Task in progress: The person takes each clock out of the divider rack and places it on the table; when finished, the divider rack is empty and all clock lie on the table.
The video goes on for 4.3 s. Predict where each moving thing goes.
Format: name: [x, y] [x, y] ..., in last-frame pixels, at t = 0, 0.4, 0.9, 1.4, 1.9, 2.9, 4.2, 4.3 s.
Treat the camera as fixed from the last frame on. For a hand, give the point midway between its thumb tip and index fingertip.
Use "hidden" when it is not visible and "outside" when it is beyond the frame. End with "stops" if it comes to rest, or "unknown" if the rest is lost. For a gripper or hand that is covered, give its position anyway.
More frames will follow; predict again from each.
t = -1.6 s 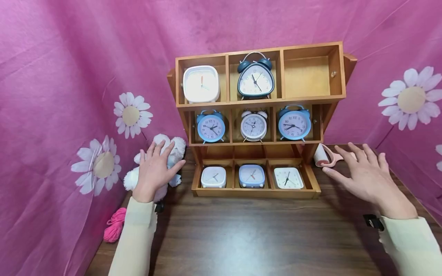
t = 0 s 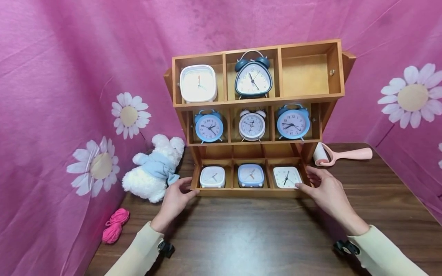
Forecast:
white square clock: [287, 177] [287, 177] [287, 177] [286, 176] [285, 175] [287, 171] [324, 172] [326, 172]
right hand: [309, 177] [307, 177] [300, 174] [294, 173] [291, 175] [293, 173] [331, 169] [333, 169]

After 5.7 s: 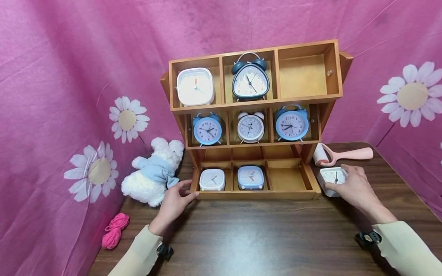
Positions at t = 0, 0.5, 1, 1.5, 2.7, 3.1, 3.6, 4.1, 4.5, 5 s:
right hand: [343, 177] [343, 179] [346, 178] [350, 175] [308, 178] [289, 180] [271, 179] [263, 179] [261, 180] [258, 178]

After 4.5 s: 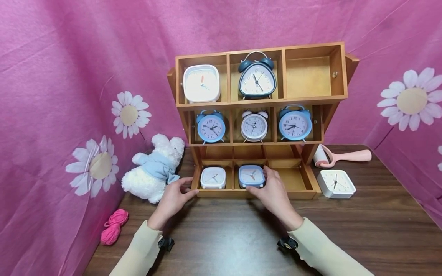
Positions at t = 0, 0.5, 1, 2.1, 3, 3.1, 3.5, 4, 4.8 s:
light blue rounded square clock: [251, 176] [250, 176] [249, 175] [247, 174] [251, 173] [253, 174] [259, 177] [271, 177] [295, 181]
right hand: [262, 179] [259, 177] [255, 176] [253, 175] [258, 174] [259, 174] [266, 177] [279, 178] [302, 181]

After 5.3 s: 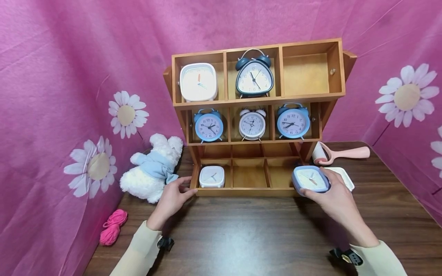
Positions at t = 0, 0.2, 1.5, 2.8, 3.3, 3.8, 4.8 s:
light blue rounded square clock: [311, 180] [316, 179] [357, 175] [371, 180] stops
right hand: [318, 180] [324, 179] [374, 173] [385, 176] [389, 175] [390, 169] [366, 159]

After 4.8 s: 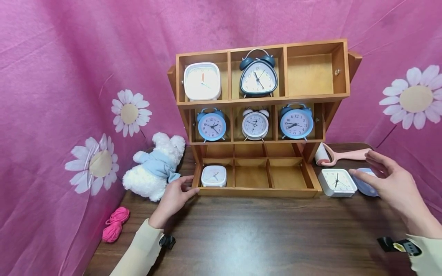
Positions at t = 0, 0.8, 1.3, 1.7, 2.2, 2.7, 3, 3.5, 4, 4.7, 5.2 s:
right hand: [369, 161] [328, 172] [308, 178] [288, 182] [264, 184] [246, 183] [235, 181] [224, 178] [218, 175] stops

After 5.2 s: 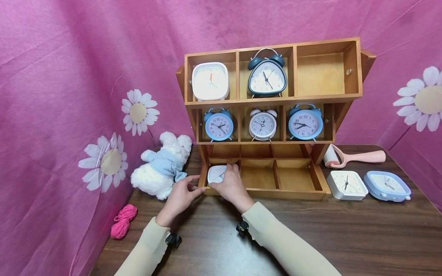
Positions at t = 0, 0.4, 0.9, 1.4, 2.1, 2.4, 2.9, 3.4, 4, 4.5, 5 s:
small white rounded clock: [218, 176] [217, 175] [217, 174] [218, 173] [216, 170] [217, 176] [215, 187] [216, 202] [216, 206] stops
right hand: [223, 175] [221, 175] [220, 175] [221, 174] [221, 170] [220, 176] [219, 187] [222, 201] [221, 206] stops

